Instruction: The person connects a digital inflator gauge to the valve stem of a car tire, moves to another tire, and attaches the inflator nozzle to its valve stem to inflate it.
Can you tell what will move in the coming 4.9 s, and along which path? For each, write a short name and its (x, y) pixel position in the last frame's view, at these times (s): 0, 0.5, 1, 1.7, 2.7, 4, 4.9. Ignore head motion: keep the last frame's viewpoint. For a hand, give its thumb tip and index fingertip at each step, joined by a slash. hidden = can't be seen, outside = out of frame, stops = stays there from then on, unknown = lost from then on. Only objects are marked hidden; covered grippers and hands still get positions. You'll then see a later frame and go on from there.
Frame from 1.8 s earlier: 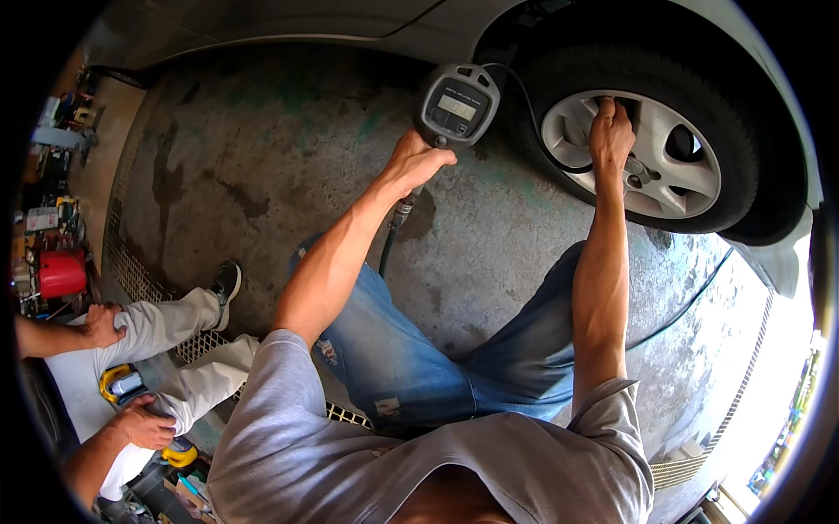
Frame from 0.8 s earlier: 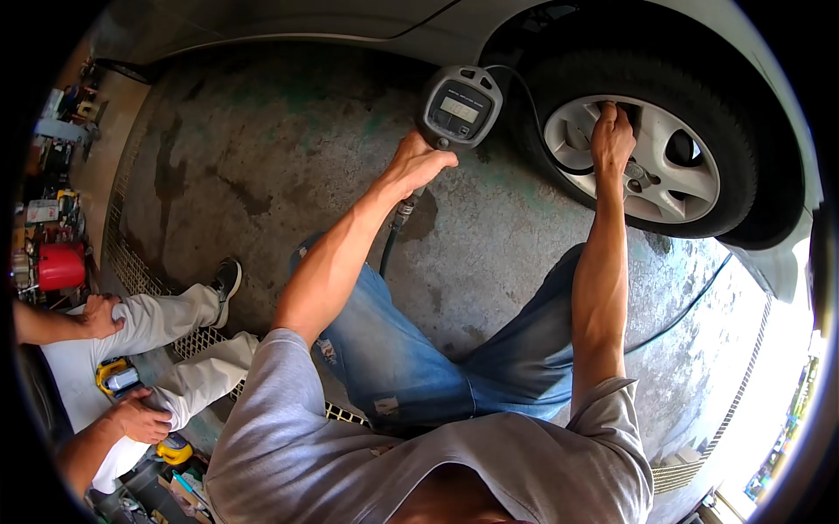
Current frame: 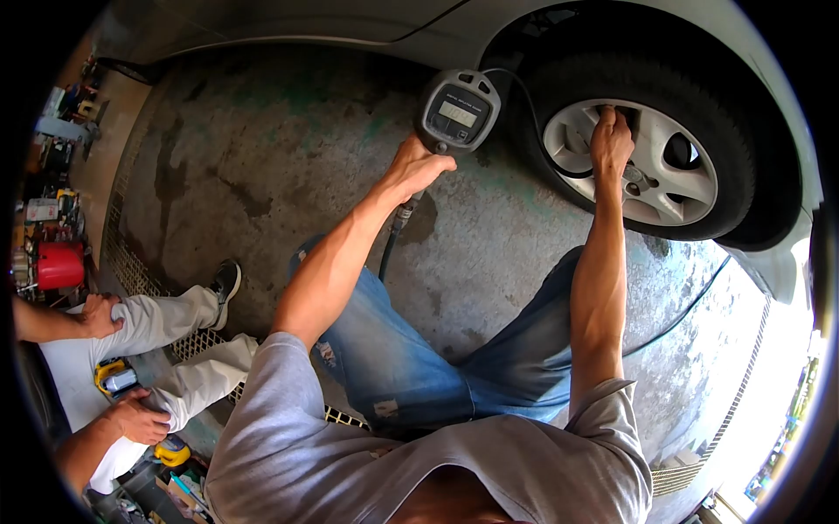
grey digital tire inflator gauge with hose: (458, 113) (457, 112) (461, 108) (473, 115) (478, 124) (479, 126) (486, 128)
left hand: (452, 163)/(451, 144) (451, 163)/(453, 144) (451, 148)/(449, 144) (463, 152)/(461, 144) (470, 159)/(467, 153) stops

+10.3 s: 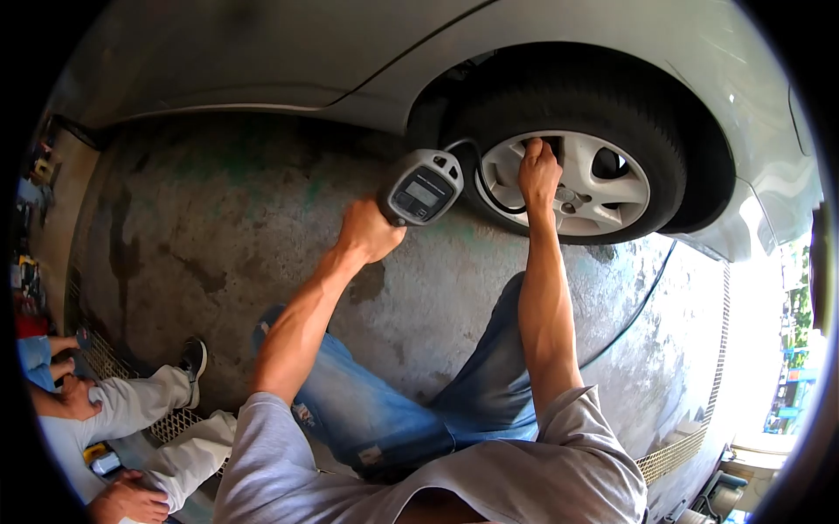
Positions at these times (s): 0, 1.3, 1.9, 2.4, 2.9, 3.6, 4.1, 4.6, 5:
grey digital tire inflator gauge with hose: (422, 189) (431, 193) (453, 181) (438, 184) stops
left hand: (401, 217)/(397, 206) (409, 224)/(412, 218) (427, 217)/(430, 211) (417, 214)/(414, 188) (410, 217)/(410, 205) (407, 216)/(405, 206) (412, 214)/(416, 212) stops

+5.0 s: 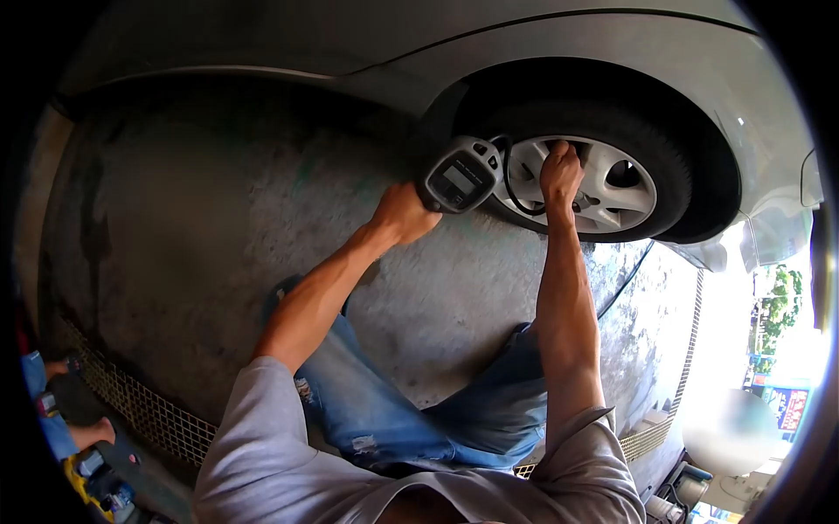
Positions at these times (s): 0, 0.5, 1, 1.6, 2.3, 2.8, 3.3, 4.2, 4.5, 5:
left hand: (435, 206)/(433, 203) (431, 219)/(435, 213) (437, 223)/(442, 213) (443, 217)/(447, 205) stops

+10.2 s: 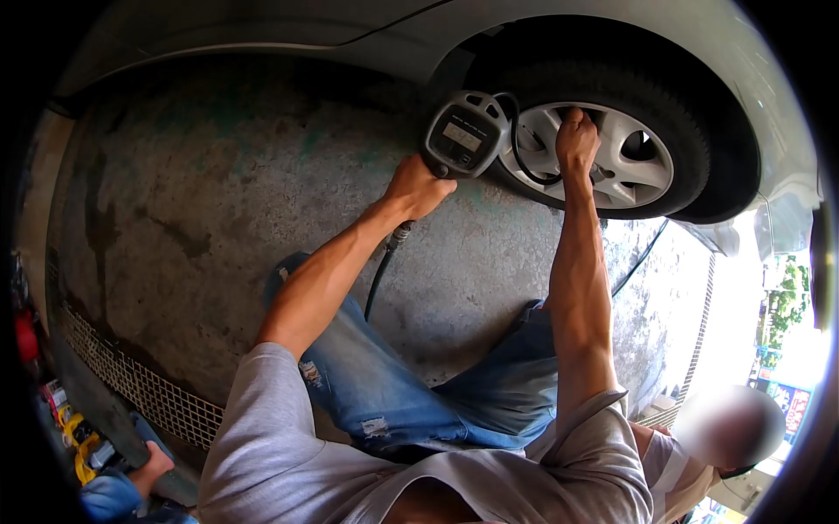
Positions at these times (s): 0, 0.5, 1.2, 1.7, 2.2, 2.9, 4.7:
grey digital tire inflator gauge with hose: (465, 134) (462, 136) (461, 138) (461, 138) (459, 138) (460, 138) (429, 163)
left hand: (449, 181)/(447, 181) (450, 188)/(452, 177) (448, 190)/(448, 179) (447, 191)/(448, 179) (446, 191)/(448, 177) (447, 192)/(447, 181) (388, 203)/(397, 177)
right hand: (580, 108)/(569, 114) (578, 108)/(568, 113) (577, 109)/(568, 112) (581, 109)/(570, 115) (579, 109)/(569, 115) (581, 110)/(573, 112) (541, 134)/(539, 132)

